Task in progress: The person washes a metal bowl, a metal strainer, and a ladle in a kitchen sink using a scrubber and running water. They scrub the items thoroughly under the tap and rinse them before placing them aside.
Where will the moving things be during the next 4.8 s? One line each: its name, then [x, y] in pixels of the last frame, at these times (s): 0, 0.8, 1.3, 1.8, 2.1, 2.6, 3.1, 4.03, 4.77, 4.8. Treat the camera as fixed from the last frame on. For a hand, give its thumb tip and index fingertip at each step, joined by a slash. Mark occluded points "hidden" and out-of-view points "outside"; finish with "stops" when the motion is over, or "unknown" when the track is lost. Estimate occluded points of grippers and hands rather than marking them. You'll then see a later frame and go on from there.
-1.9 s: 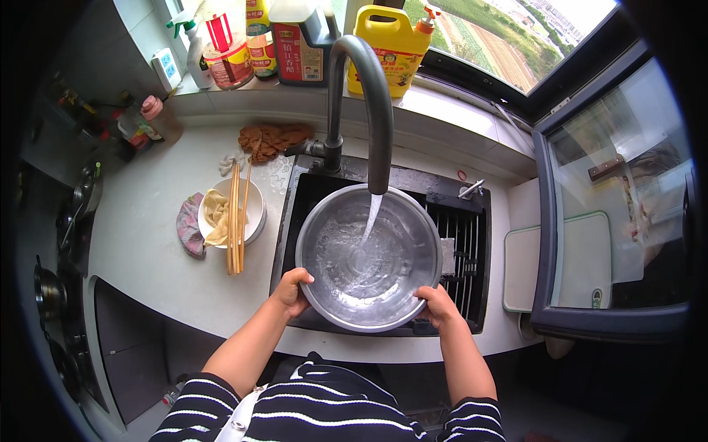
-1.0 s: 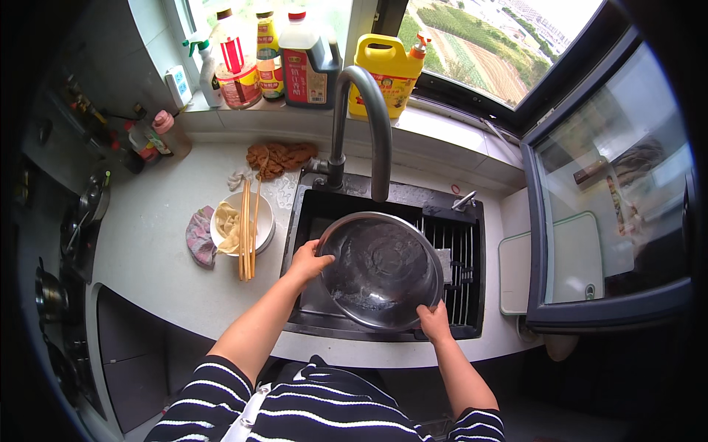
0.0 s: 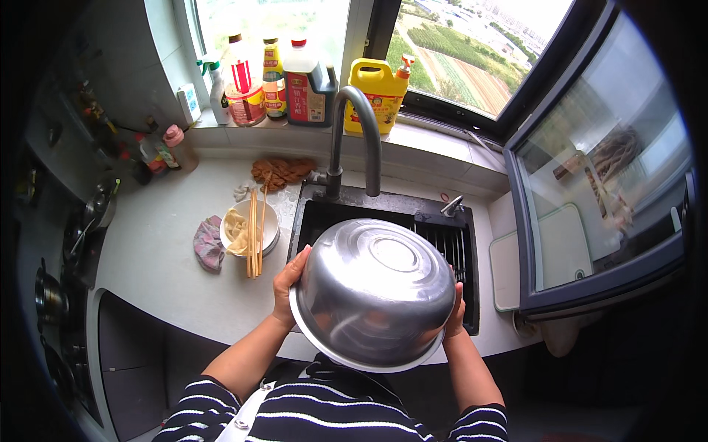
large shiny steel bowl: [374, 294] [255, 200] [178, 194] [200, 196] stops
silver-grey scrubbing pad: [434, 268] [434, 268] [434, 268] [434, 268] [434, 268] [395, 272] [354, 273] [348, 269] [342, 269] [342, 267]
left hand: [309, 272]/[309, 249] [181, 227]/[183, 214] [174, 237]/[180, 236] [186, 226]/[190, 235] [209, 242]/[185, 224] [381, 260]/[385, 270] [347, 266]/[361, 270] [341, 259]/[357, 265] [331, 255]/[348, 259] [332, 256]/[348, 259]
right hand: [444, 292]/[451, 270] [364, 223]/[397, 172] [302, 227]/[316, 193] [383, 288]/[384, 280] [439, 277]/[449, 270] [410, 263]/[406, 262] [361, 267]/[363, 262] [357, 261]/[358, 254] [357, 276]/[356, 266] [353, 279]/[353, 268]

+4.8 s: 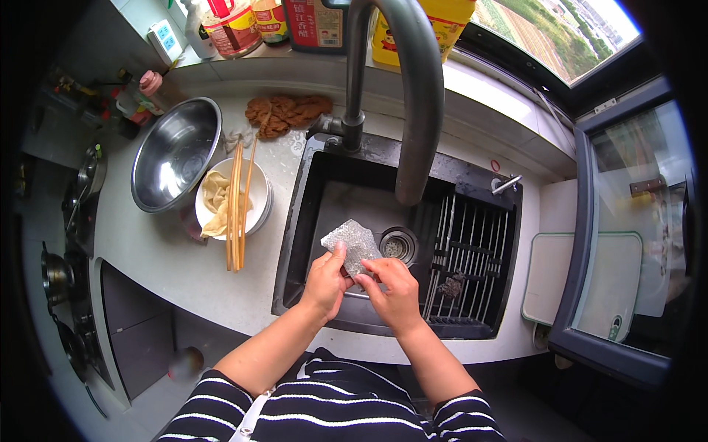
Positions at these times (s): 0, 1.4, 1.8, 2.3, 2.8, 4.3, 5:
silver-grey scrubbing pad: [353, 248] [361, 264] [337, 243] [341, 248] [366, 254] [338, 438] outside
left hand: [339, 242]/[361, 245] [350, 274]/[370, 269] [338, 244]/[343, 234] [355, 216]/[352, 234] [366, 241]/[376, 235] outside/[345, 441] outside
right hand: [364, 276]/[365, 263] [385, 279]/[387, 271] [370, 299]/[370, 293] [362, 300]/[361, 296] [390, 307]/[386, 300] [331, 437]/[334, 437] outside

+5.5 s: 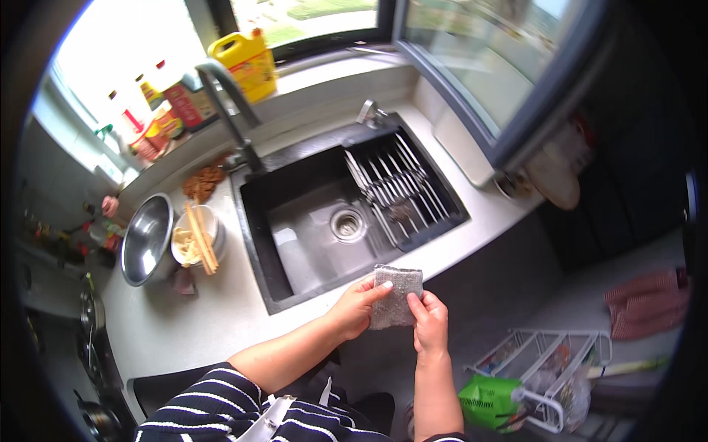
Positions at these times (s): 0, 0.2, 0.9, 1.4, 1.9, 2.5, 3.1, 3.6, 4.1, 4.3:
silver-grey scrubbing pad: [396, 296] [345, 242] [294, 259] [294, 259] [294, 259] [294, 259] hidden hidden hidden [344, 251]
smaller steel basin: hidden hidden [87, 312] [87, 312] [91, 314] [106, 333] [278, 246] [291, 212] [293, 220] [299, 222]
wire mesh strainer: hidden hidden [86, 317] [86, 317] [92, 315] [112, 325] [292, 240] [297, 211] [300, 229] [305, 229]
steel ladle: hidden hidden [86, 308] [86, 308] [88, 312] [99, 319] [276, 224] [286, 196] [290, 207] [295, 209]
left hand: [390, 284]/[399, 278] [315, 239]/[320, 236] [181, 289]/[184, 274] [100, 325]/[111, 325] [109, 330]/[110, 326] [130, 377]/[138, 372] [292, 302]/[305, 297] [302, 259]/[307, 256] [300, 267]/[305, 266] [309, 264]/[312, 264]
right hand: [411, 294]/[407, 292] [357, 237]/[354, 235] [270, 213]/[274, 219] [119, 320]/[119, 316] [125, 335]/[126, 331] [186, 367]/[177, 326] [386, 280]/[388, 250] [358, 233]/[360, 231] [347, 265]/[340, 263] [365, 257]/[355, 255]

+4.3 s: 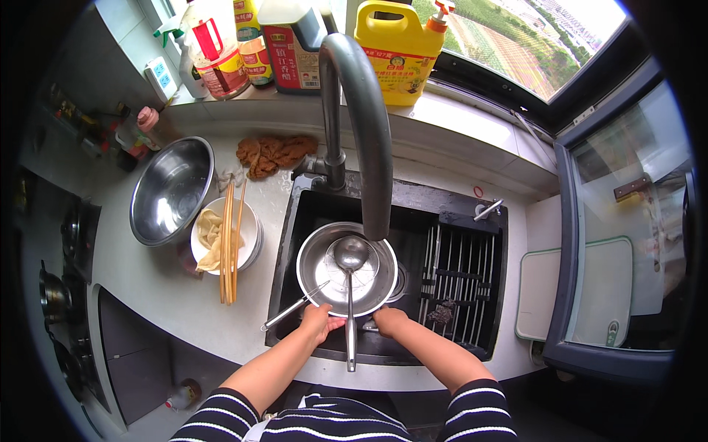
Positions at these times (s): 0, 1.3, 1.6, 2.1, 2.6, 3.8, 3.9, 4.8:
silver-grey scrubbing pad: [371, 326] [437, 54] [436, 49] [467, 92] [399, 288] [353, 266] [352, 265] [384, 275]
left hand: [330, 306]/[333, 304] [404, 19]/[444, 8] [402, 20]/[435, 21] outside [337, 283]/[328, 261] [310, 208]/[273, 187] [302, 179]/[266, 170] [333, 282]/[328, 274]
right hand: [384, 326]/[376, 315] [457, 46]/[435, 37] [455, 42]/[430, 33] [487, 94]/[462, 78] [406, 285]/[393, 274] [366, 255]/[358, 254] [363, 251]/[353, 251] [392, 258]/[385, 262]

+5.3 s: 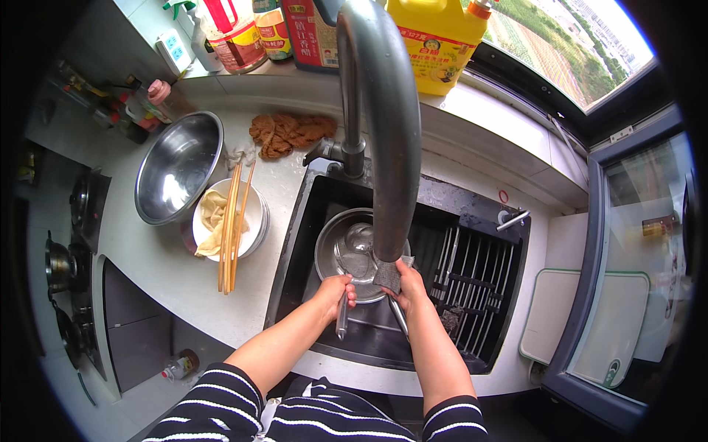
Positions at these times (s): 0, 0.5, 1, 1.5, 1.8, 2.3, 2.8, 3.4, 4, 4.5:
silver-grey scrubbing pad: [388, 276] [361, 252] [361, 260] [363, 247] [358, 278] [367, 255] [376, 280] [412, 265] [397, 258] [360, 262]
wire mesh strainer: [358, 252] [338, 249] [371, 269] [371, 273] [376, 263] [363, 266] [370, 268] [374, 276] stops
left hand: [350, 277]/[351, 279] [330, 299]/[336, 294] [347, 316]/[354, 308] [349, 318]/[356, 311] [347, 309]/[352, 300] [338, 316]/[344, 306] [339, 315]/[345, 302] [341, 311]/[339, 310] [342, 313]/[341, 313] [336, 321]/[333, 318]
right hand: [399, 258]/[390, 261] [354, 265]/[360, 247] [361, 267]/[358, 252] [369, 251]/[367, 245] [363, 281]/[359, 271] [371, 263]/[378, 246] [371, 270]/[370, 271] [405, 275]/[409, 265] [398, 268]/[399, 257] [359, 274]/[367, 255]

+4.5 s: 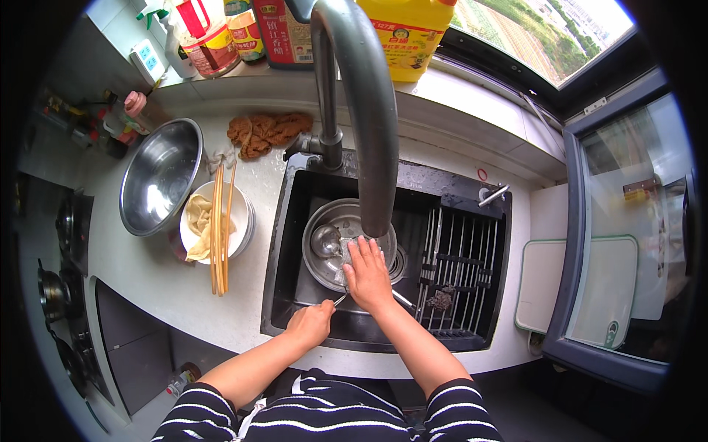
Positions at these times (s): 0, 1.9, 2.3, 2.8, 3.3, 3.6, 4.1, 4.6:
silver-grey scrubbing pad: [348, 251] [343, 246] [370, 248] [352, 265] [352, 259] [367, 242] stops
wire mesh strainer: [362, 262] [355, 257] [352, 242] [372, 228] [370, 231] [367, 237] [367, 247] [370, 245]
left hand: [332, 312]/[328, 310] [333, 302]/[331, 304] [338, 293]/[337, 291] [353, 315]/[351, 319] [343, 302]/[340, 307] [332, 306]/[322, 314] [334, 320]/[322, 326] [330, 317]/[318, 321]
right hand: [349, 263]/[354, 243] [341, 254]/[346, 234] [367, 256]/[375, 252] [364, 255]/[358, 264] [355, 259]/[351, 266] [371, 250]/[380, 241] [379, 242]/[379, 237] [376, 246]/[374, 240]

